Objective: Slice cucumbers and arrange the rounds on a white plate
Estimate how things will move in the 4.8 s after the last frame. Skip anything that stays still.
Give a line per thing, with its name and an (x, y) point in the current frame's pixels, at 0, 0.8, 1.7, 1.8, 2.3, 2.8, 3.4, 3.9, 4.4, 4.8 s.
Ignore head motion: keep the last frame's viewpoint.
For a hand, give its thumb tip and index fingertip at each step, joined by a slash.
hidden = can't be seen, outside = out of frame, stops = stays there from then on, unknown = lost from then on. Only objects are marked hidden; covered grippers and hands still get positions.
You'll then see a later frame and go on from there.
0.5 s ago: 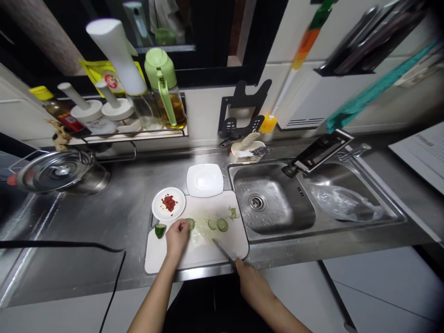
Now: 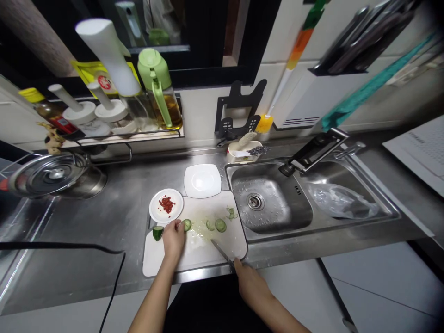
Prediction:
black-handled kitchen knife: (225, 255) (225, 256) (225, 254) (225, 254) (219, 250) (218, 249) (221, 254) stops
thin cucumber slice: (220, 226) (220, 226) (204, 233) (205, 233) (204, 233) (204, 233) (205, 233) (188, 225) stops
left hand: (182, 223)/(181, 222) (216, 224)/(217, 222) (198, 232)/(201, 234) (198, 232)/(201, 234) (198, 231)/(201, 232) (198, 231)/(201, 232) (199, 233)/(202, 234) (182, 225)/(183, 225) (181, 224)/(182, 223) (216, 225)/(219, 220)
right hand: (249, 278)/(235, 259) (249, 278)/(235, 260) (248, 277)/(234, 260) (247, 275)/(233, 259) (233, 264)/(223, 250) (231, 263)/(223, 249) (242, 277)/(230, 259) (244, 276)/(232, 257) unknown

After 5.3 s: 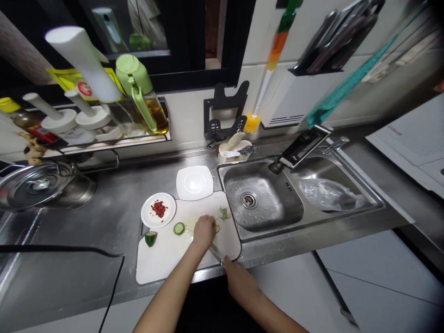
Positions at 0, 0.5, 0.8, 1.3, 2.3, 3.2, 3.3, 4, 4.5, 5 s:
black-handled kitchen knife: (219, 258) (218, 256) (217, 255) (211, 250) (214, 254) (217, 258) (217, 258) (218, 259) stops
thin cucumber slice: (215, 228) (198, 232) (197, 235) (196, 234) (197, 234) (181, 227) stops
left hand: (211, 226)/(215, 226) (194, 231)/(195, 233) (191, 234)/(193, 235) (190, 235)/(193, 233) (191, 235)/(194, 237) (174, 229)/(175, 228) (175, 229)/(177, 227) (200, 228)/(201, 228) stops
right hand: (237, 275)/(225, 260) (238, 274)/(226, 257) (238, 273)/(226, 257) (225, 265)/(216, 253) (235, 276)/(223, 258) (240, 278)/(226, 259) (239, 279)/(226, 259) (239, 277)/(227, 259) (239, 277)/(226, 259) (245, 279)/(231, 261)

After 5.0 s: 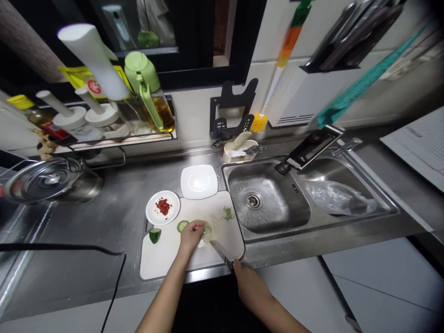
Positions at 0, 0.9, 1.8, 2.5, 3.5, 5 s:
black-handled kitchen knife: (225, 258) (220, 251) (218, 247) (222, 253) (225, 257) (234, 219)
thin cucumber slice: (207, 229) (200, 235) (200, 234) (200, 235) (201, 235) (184, 226)
left hand: (202, 228)/(204, 226) (192, 235)/(196, 237) (192, 234)/(196, 237) (193, 235)/(197, 239) (195, 233)/(199, 238) (177, 234)/(179, 233)
right hand: (248, 280)/(234, 262) (235, 266)/(225, 253) (229, 258)/(220, 248) (240, 268)/(228, 256) (252, 280)/(235, 263) (229, 240)/(232, 225)

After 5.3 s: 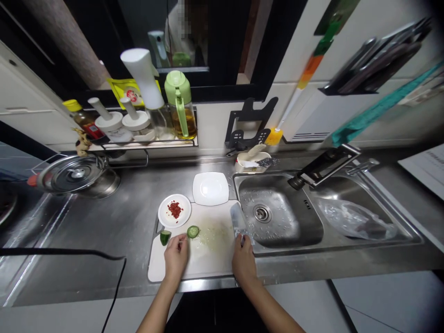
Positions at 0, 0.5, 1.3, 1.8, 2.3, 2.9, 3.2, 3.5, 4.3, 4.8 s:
black-handled kitchen knife: (239, 227) (241, 232) (241, 242) stops
square white plate: (210, 189) (210, 189) (213, 188) (220, 212) (221, 222) stops
left hand: (185, 239)/(187, 237) (191, 204)/(191, 201) (196, 189)/(194, 191) (197, 211)/(199, 215) (196, 219)/(198, 223) (191, 221)/(194, 224) (186, 232)/(186, 228) (188, 230)/(190, 228) (190, 230)/(190, 231) (189, 232)/(189, 234)
right hand: (243, 251)/(238, 235) (239, 234)/(235, 223) (231, 190)/(230, 192) (241, 213)/(242, 216) (243, 223)/(241, 225) (241, 223)/(242, 223) (243, 229)/(242, 228) (236, 239)/(234, 239) (213, 233)/(208, 232) (196, 230)/(195, 233)

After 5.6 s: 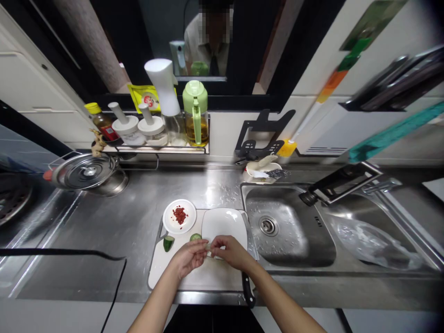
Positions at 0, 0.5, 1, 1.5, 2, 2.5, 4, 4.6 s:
thin cucumber slice: (209, 250) (216, 244) (219, 235) (222, 221) stops
left hand: (207, 244)/(206, 241) (215, 241)/(210, 234) (219, 238)/(216, 229) (219, 219)/(219, 218) (218, 213)/(219, 214) (218, 217)/(221, 215) stops
right hand: (211, 251)/(212, 252) (219, 245)/(218, 247) (222, 243)/(221, 246) (227, 227)/(225, 226) (229, 221)/(227, 221) (233, 227)/(229, 226) (226, 222)/(226, 226) (228, 233)/(223, 227)

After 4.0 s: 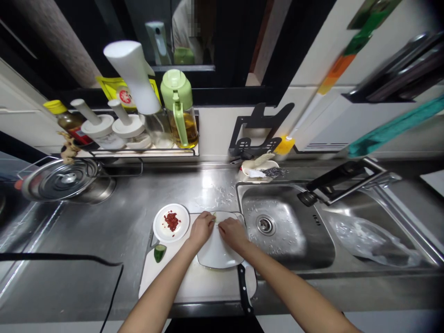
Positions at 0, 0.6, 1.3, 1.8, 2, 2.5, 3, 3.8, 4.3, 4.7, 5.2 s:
thin cucumber slice: (189, 248) (189, 248) (189, 248) (189, 248) (189, 248) (190, 248) (189, 249) (195, 250) (212, 249) (217, 232) (218, 226)
left hand: (212, 221)/(217, 219) (213, 221)/(217, 219) (214, 220)/(218, 217) (181, 244)/(182, 239) (184, 251)/(184, 247) (185, 249)/(186, 248) (185, 248)/(185, 252) (193, 247)/(191, 247) (209, 240)/(211, 242) (214, 229)/(212, 229) (210, 225)/(211, 222)
right hand: (221, 227)/(221, 230) (224, 239)/(218, 231) (225, 239)/(218, 231) (229, 253)/(223, 249) (226, 261)/(221, 259) (224, 265)/(218, 264) (220, 261)/(214, 261) (201, 248)/(201, 248) (216, 250)/(215, 250) (226, 230)/(225, 231) (224, 217)/(223, 219)

